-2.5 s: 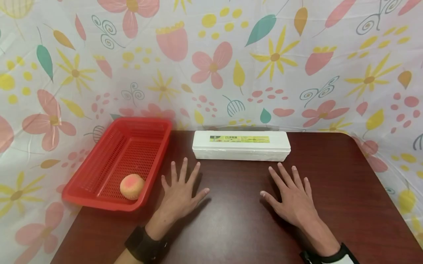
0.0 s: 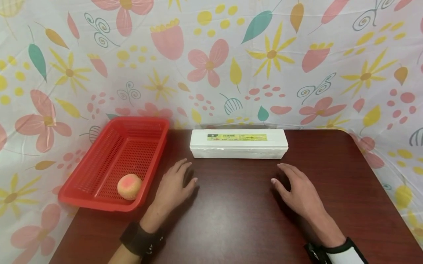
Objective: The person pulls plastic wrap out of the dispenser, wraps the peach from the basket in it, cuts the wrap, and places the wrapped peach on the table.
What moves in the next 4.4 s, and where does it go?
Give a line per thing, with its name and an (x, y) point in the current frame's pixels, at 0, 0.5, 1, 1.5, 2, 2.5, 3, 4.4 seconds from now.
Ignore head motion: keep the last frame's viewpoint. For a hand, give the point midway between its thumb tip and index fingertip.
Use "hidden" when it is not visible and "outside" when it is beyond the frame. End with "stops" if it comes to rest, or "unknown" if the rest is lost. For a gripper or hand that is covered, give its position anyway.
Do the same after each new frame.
left hand: (200, 172) (198, 166) (196, 162) (194, 157) (196, 150) (198, 143) (201, 144) (203, 146)
right hand: (283, 173) (290, 168) (292, 163) (293, 158) (293, 154) (293, 147) (291, 145) unknown

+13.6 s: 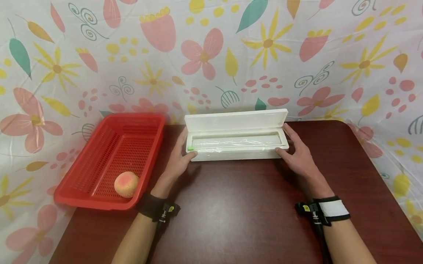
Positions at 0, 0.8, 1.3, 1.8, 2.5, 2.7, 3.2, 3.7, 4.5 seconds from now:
left hand: (197, 139) (197, 139) (197, 138) (197, 138) (196, 137) (196, 137) (201, 137) (206, 143) (201, 152)
right hand: (287, 137) (287, 136) (287, 136) (287, 136) (287, 136) (287, 136) (287, 137) (285, 137) (273, 148)

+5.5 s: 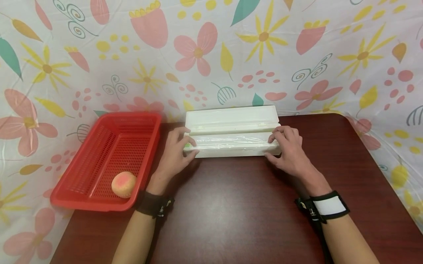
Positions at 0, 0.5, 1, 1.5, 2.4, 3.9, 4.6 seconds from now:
left hand: (201, 149) (200, 146) (199, 143) (198, 142) stops
right hand: (276, 149) (273, 148) (274, 146) (278, 142) (274, 143) (281, 136) (282, 134)

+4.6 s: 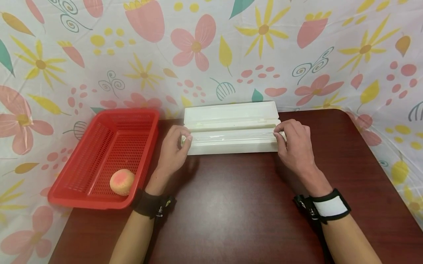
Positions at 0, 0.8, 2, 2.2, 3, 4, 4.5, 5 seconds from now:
right hand: (282, 131) (284, 130) (286, 129) (287, 128) (288, 128) (291, 127) stops

